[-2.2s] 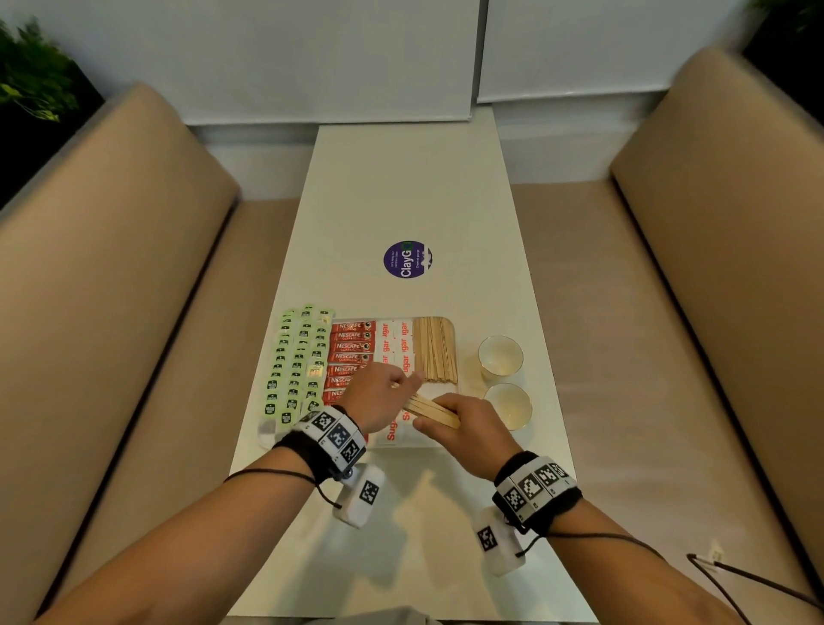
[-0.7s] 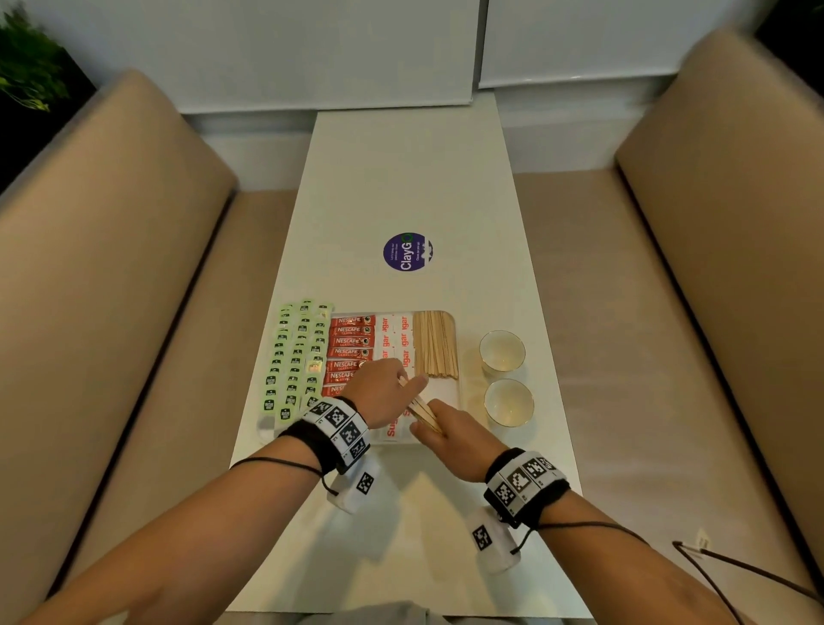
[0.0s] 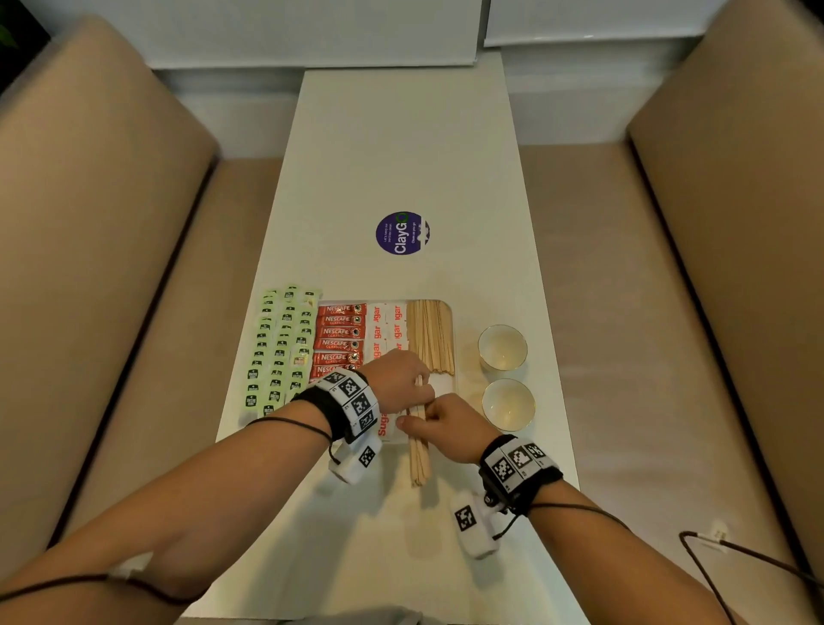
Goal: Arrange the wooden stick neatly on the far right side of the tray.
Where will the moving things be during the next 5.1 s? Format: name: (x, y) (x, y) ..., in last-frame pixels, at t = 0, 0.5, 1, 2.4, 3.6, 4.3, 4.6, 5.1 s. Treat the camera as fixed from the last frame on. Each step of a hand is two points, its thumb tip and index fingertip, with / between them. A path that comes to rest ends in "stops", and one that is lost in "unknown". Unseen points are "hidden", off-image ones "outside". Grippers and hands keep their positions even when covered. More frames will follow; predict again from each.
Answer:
bundle of wooden stir sticks: (418, 436) (423, 397) (418, 400) (427, 396) (427, 396) (431, 397) stops
left hand: (429, 389)/(414, 396) (404, 338)/(399, 358) (402, 404)/(408, 374) (412, 416)/(409, 370) (410, 426)/(410, 369) (416, 427)/(412, 374) (416, 421)/(408, 375) (429, 394)/(422, 366)
right hand: (400, 420)/(429, 440) (411, 384)/(425, 403) (405, 382)/(420, 399) (435, 390)/(437, 399) (440, 429)/(440, 392) (447, 434)/(446, 400) (446, 435)/(442, 401) (438, 443)/(433, 419)

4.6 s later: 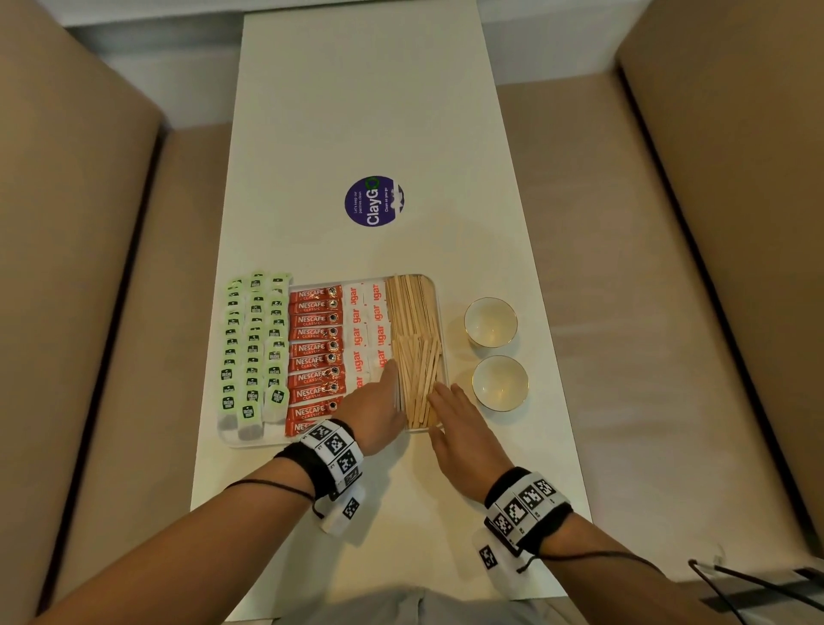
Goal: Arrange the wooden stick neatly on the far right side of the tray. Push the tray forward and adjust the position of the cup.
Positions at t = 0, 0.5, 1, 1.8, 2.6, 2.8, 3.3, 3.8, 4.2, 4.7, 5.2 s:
bundle of wooden stir sticks: (417, 380) (421, 381) (423, 377) (422, 377) (420, 382) (420, 382) (420, 382) (413, 385) (407, 364) (378, 277) (366, 199)
white tray of sachets and stirrers: (332, 356) (332, 356) (332, 356) (332, 356) (332, 356) (332, 356) (331, 359) (322, 367) (311, 350) (268, 270) (238, 190)
left hand: (404, 408)/(393, 360) (416, 378)/(407, 349) (416, 378)/(402, 334) (409, 372)/(397, 359) (310, 406)/(301, 382) (289, 414)/(277, 394) (244, 426)/(208, 408) (226, 431)/(229, 420) (212, 417)/(215, 404) (140, 337)/(147, 326) (77, 254)/(91, 237)
right hand: (436, 422)/(430, 386) (429, 429)/(422, 405) (432, 441)/(422, 416) (422, 437)/(417, 406) (430, 440)/(434, 400) (423, 438)/(432, 392) (410, 425)/(428, 405) (410, 412)/(426, 389) (384, 386)/(415, 356) (351, 299)/(386, 276) (329, 217)/(370, 197)

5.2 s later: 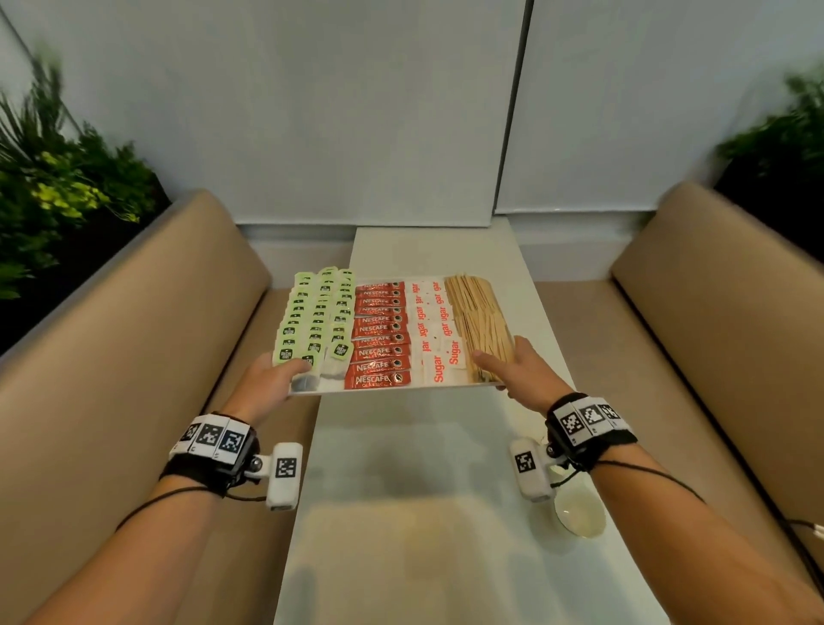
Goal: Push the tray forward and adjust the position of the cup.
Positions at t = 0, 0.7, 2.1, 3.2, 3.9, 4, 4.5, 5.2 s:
bundle of wooden stir sticks: (488, 345) (477, 326) (463, 378) stops
white tray of sachets and stirrers: (394, 332) (400, 315) (402, 367) stops
left hand: (306, 361)/(310, 352) (330, 347)/(328, 337) (349, 412)/(341, 377) (347, 408)/(344, 376) (349, 408)/(338, 379) (349, 403)/(324, 376) (351, 389)/(352, 379) (455, 462)/(458, 447)
right hand: (477, 353)/(494, 344) (464, 334)/(483, 324) (447, 404)/(472, 392) (459, 408)/(479, 388) (459, 408)/(475, 391) (460, 401)/(477, 383) (466, 383)/(463, 379) (683, 556)/(689, 568)

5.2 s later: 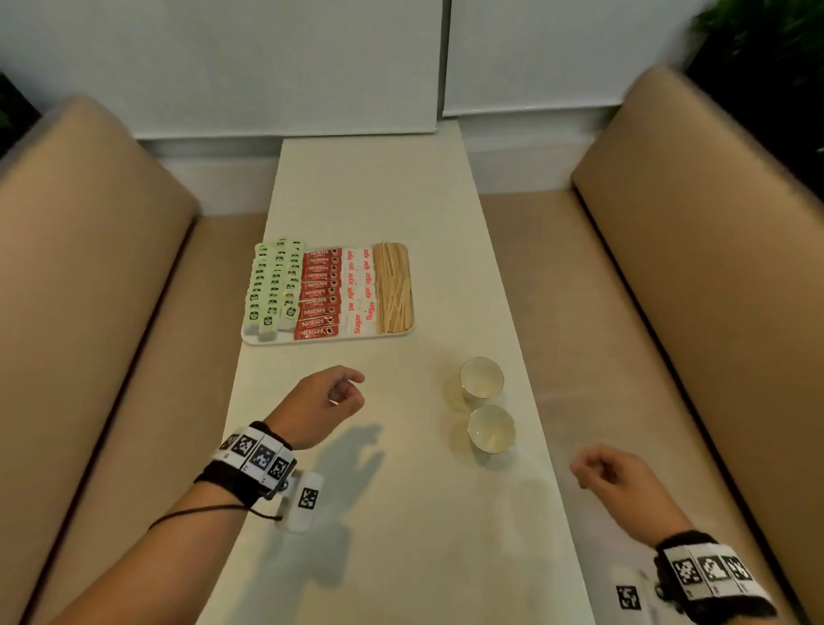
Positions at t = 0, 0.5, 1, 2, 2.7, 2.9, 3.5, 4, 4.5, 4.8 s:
white paper cup: (482, 379) (482, 379) hidden hidden hidden hidden hidden (431, 244) stops

